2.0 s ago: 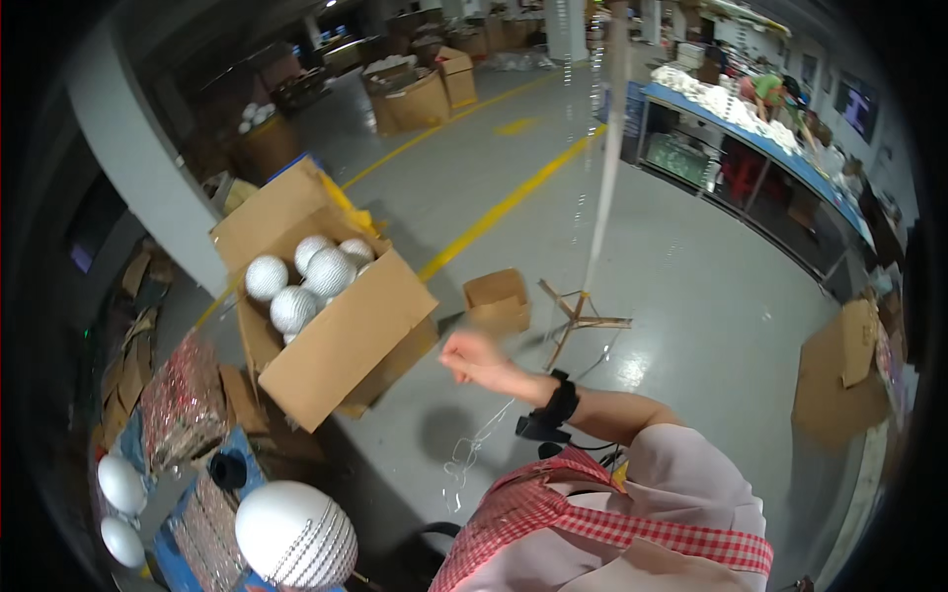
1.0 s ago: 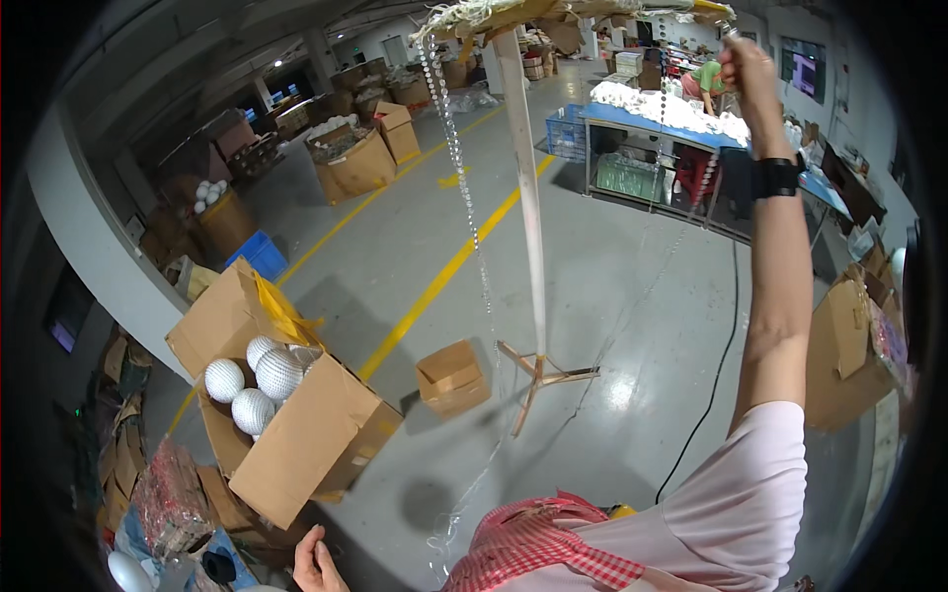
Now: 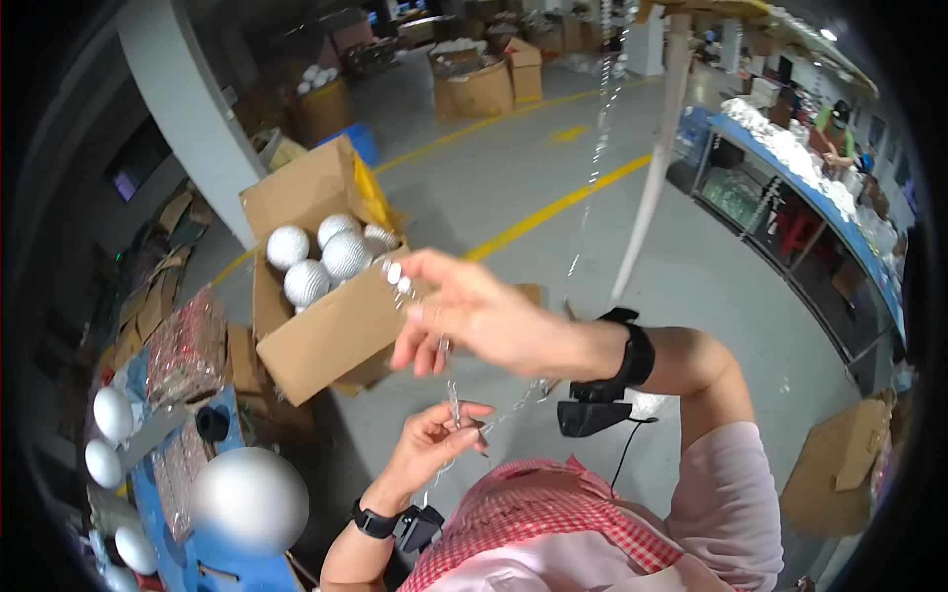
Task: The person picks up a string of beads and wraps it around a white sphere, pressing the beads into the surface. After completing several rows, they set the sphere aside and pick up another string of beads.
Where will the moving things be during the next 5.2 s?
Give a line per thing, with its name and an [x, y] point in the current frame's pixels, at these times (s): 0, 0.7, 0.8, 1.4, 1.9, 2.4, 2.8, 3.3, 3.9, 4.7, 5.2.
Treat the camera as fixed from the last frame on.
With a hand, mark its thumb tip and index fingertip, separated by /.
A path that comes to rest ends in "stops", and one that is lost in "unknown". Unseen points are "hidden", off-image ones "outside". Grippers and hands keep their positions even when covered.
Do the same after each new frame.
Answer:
string of silver beads: [447, 363] [383, 395] [386, 430] [380, 410] [383, 466] [384, 420] [381, 471] [341, 493] [304, 510] [274, 486] [260, 487]
left hand: [477, 433]/[488, 412] [392, 465]/[407, 469] [358, 428]/[375, 425] [389, 466]/[411, 475] [367, 441]/[390, 437] [384, 504]/[399, 500] [376, 492]/[389, 487] [333, 508]/[341, 502] [298, 506]/[294, 489] [257, 526]/[213, 518] [224, 533]/[199, 531]
right hand: [406, 311]/[384, 286] [364, 352]/[379, 341] [371, 384]/[389, 405] [386, 309]/[373, 321] [391, 415]/[386, 414] [390, 322]/[392, 330] [378, 432]/[354, 420] [351, 485]/[357, 488] [311, 505]/[301, 502] [277, 486]/[281, 487] [263, 487]/[266, 488]

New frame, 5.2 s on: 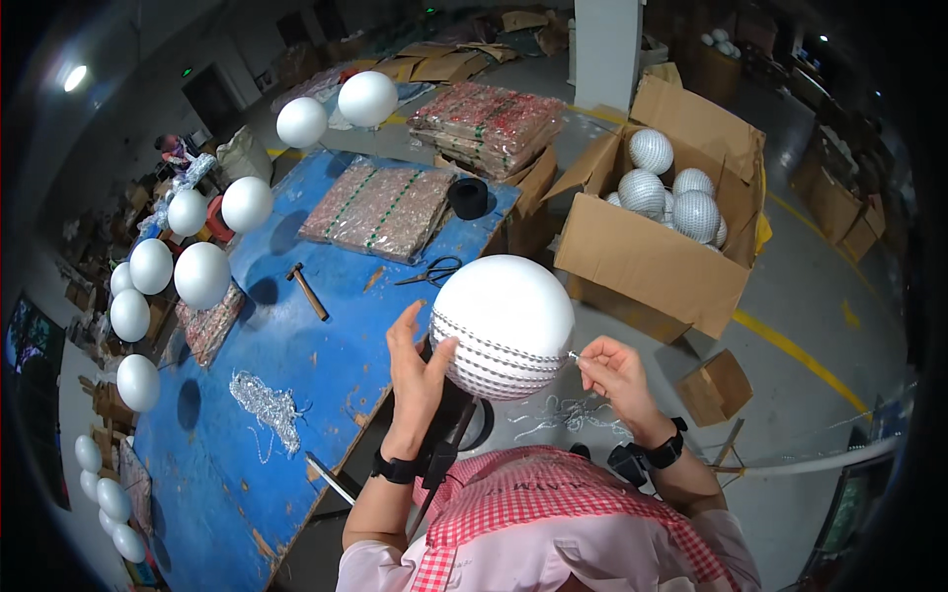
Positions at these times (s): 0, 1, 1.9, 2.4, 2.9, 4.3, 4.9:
string of silver beads: [575, 357] [527, 340] [524, 338] [566, 342] [581, 335] [594, 350] [575, 350]
left hand: [453, 342]/[414, 304] [495, 342]/[447, 291] [514, 339]/[465, 279] [493, 325]/[454, 278] [488, 322]/[453, 277] unknown
right hand: [581, 362]/[580, 364] [531, 346]/[532, 349] [528, 346]/[533, 350] [592, 350]/[596, 350] [609, 345]/[603, 339] [634, 348]/[635, 344] [603, 359]/[606, 377]

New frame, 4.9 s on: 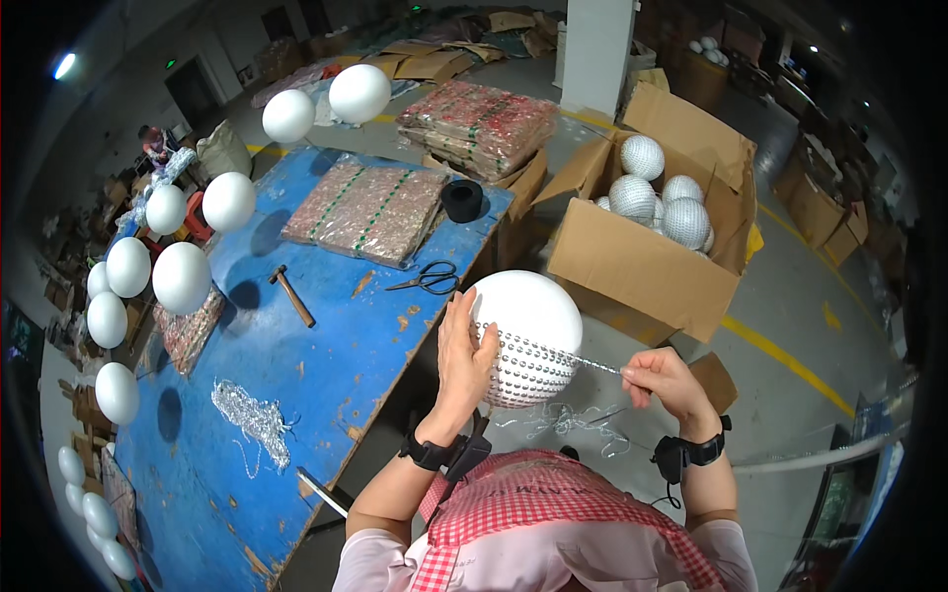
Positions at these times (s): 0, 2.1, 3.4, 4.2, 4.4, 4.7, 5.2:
white foam sphere with rows of silver beads: [517, 337] [528, 346] stops
string of silver beads: [595, 366] [597, 377] [605, 388] [597, 377] [600, 383] [599, 390] [590, 383]
left hand: [493, 330]/[469, 291] [536, 355]/[464, 329] [546, 366]/[475, 337] [504, 364]/[442, 344] [525, 372]/[456, 342] [532, 368]/[449, 342] [513, 369]/[459, 354]
right hand: [624, 375]/[626, 392] [620, 390]/[621, 400] [627, 402]/[629, 412] [615, 386]/[617, 399] [618, 391]/[620, 403] [618, 404]/[623, 415] [605, 391]/[609, 405]

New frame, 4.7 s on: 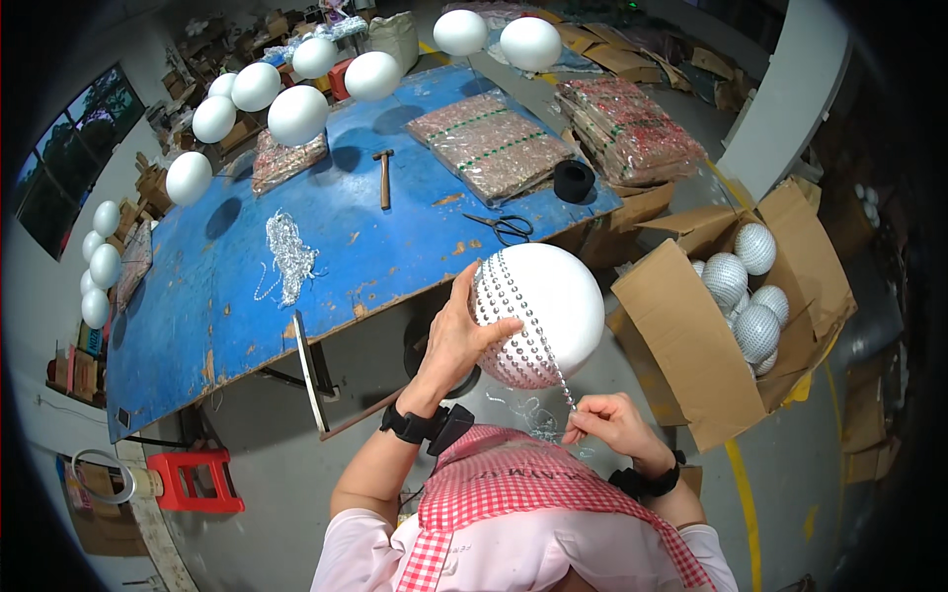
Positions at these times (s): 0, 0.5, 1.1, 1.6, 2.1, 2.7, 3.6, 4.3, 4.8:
string of silver beads: [567, 394] [566, 385] [573, 384] [575, 377] [589, 375] [585, 368] [586, 363] [590, 374] [586, 376]
left hand: [521, 328]/[471, 265] [505, 319]/[472, 279] [505, 320]/[463, 264] [502, 325]/[470, 277] [497, 312]/[475, 290] [502, 317]/[463, 268] [506, 329]/[470, 272] [529, 344]/[491, 282] [529, 339]/[486, 274]
right hand: [574, 419]/[571, 433] [573, 401]/[568, 417] [584, 405]/[580, 421] [587, 394]/[583, 411] [607, 393]/[601, 410] [597, 391]/[595, 407] [599, 382]/[595, 397] [602, 392]/[598, 407] [595, 397]/[593, 412]

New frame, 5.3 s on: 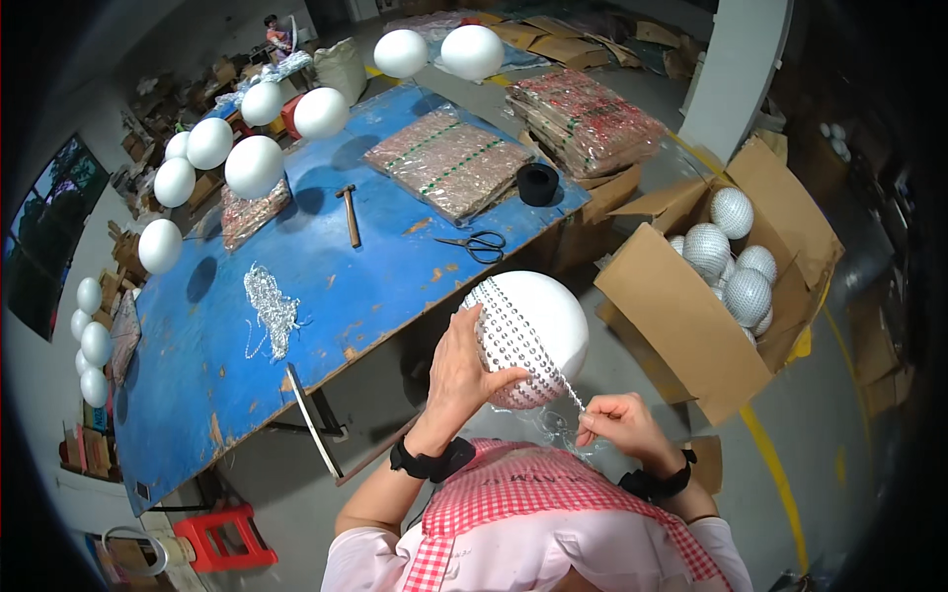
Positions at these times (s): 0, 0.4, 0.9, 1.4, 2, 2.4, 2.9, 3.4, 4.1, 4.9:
left hand: [525, 376]/[478, 308] [505, 365]/[476, 316] [489, 370]/[454, 310] [507, 392]/[454, 321] [501, 380]/[445, 318] [497, 376]/[456, 317] [513, 383]/[456, 318] [513, 380]/[459, 318] [492, 365]/[483, 326] [504, 369]/[520, 339]
right hand: [582, 416]/[580, 430] [585, 411]/[581, 427] [582, 415]/[578, 432] [592, 415]/[589, 430] [581, 413]/[578, 418] [586, 407]/[581, 405] [594, 410]/[596, 410] [613, 415]/[606, 405] [585, 387]/[570, 390] [578, 414]/[580, 407]

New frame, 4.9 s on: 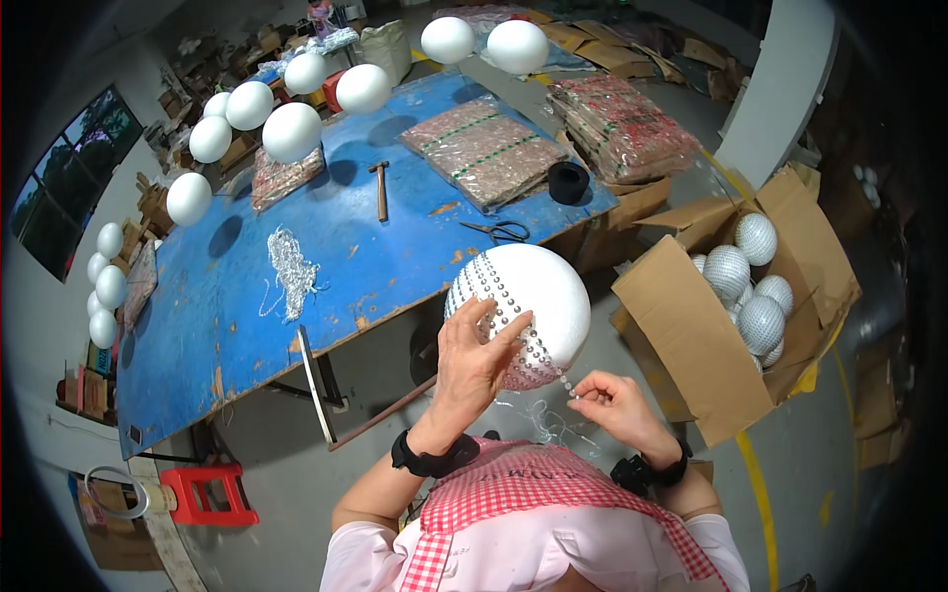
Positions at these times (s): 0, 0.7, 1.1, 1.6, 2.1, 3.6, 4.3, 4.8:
string of silver beads: [567, 385] [575, 366] [578, 367] [578, 362] [577, 360] [574, 352] [581, 355] [591, 357]
left hand: [507, 349]/[526, 320] [514, 352]/[522, 316] [504, 340]/[519, 312] [513, 344]/[498, 291] [511, 335]/[497, 283] [513, 315]/[525, 290] [522, 328]/[528, 291] [527, 332]/[533, 296]
right hand: [574, 405]/[577, 398] [592, 386]/[589, 367] [579, 383]/[580, 377] [588, 381]/[585, 386] [590, 378]/[586, 386] [586, 368]/[574, 378] [597, 370]/[593, 362] [596, 379]/[594, 366]

